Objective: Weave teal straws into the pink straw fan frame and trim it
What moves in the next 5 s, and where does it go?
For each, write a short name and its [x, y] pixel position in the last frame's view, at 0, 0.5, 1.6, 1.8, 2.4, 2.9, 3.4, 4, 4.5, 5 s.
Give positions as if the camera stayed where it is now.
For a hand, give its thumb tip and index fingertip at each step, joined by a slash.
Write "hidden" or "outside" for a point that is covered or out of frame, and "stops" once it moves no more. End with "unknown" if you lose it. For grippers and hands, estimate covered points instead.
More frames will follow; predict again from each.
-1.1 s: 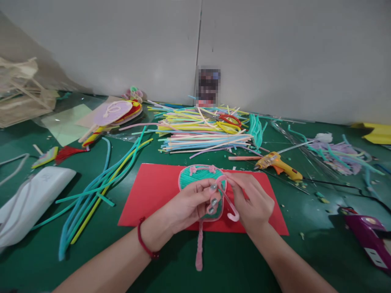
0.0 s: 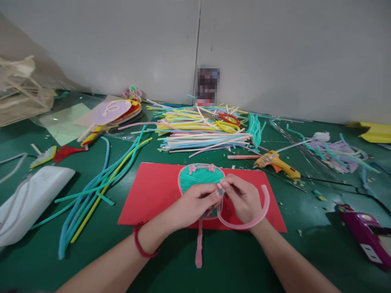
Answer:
pink pipe cleaner: [233, 226] [234, 225] [232, 224] [234, 224] [236, 220] [234, 223] [232, 216] [227, 215] [211, 219] [210, 218]
left hand: [223, 191]/[211, 205] [222, 191]/[215, 204] [221, 185]/[210, 196] [218, 187]/[210, 198] [215, 186]/[211, 198] [213, 185]/[208, 198] [219, 193]/[219, 196] [217, 189]/[216, 178] [211, 182]/[212, 186] [212, 177]/[211, 187]
right hand: [222, 183]/[220, 193] [222, 180]/[222, 194] [224, 180]/[218, 189] [223, 181]/[217, 190] [220, 181]/[222, 195] [223, 179]/[218, 192] [226, 174]/[222, 183] [225, 175]/[222, 182] [218, 181]/[216, 190] [220, 183]/[216, 192]

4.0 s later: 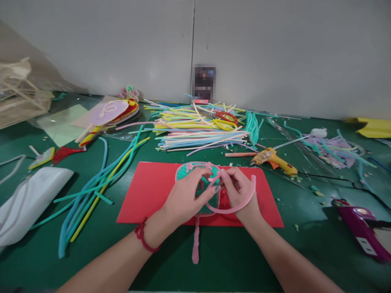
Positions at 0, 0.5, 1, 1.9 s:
pink pipe cleaner: [224, 212] [208, 216] [207, 215] [217, 200]
left hand: [214, 187]/[213, 176] [208, 180]/[210, 183] [209, 175]/[208, 185] [199, 166]/[216, 189]
right hand: [222, 173]/[219, 179] [215, 178]/[213, 187] [217, 180]/[214, 189] [220, 182]/[212, 183]

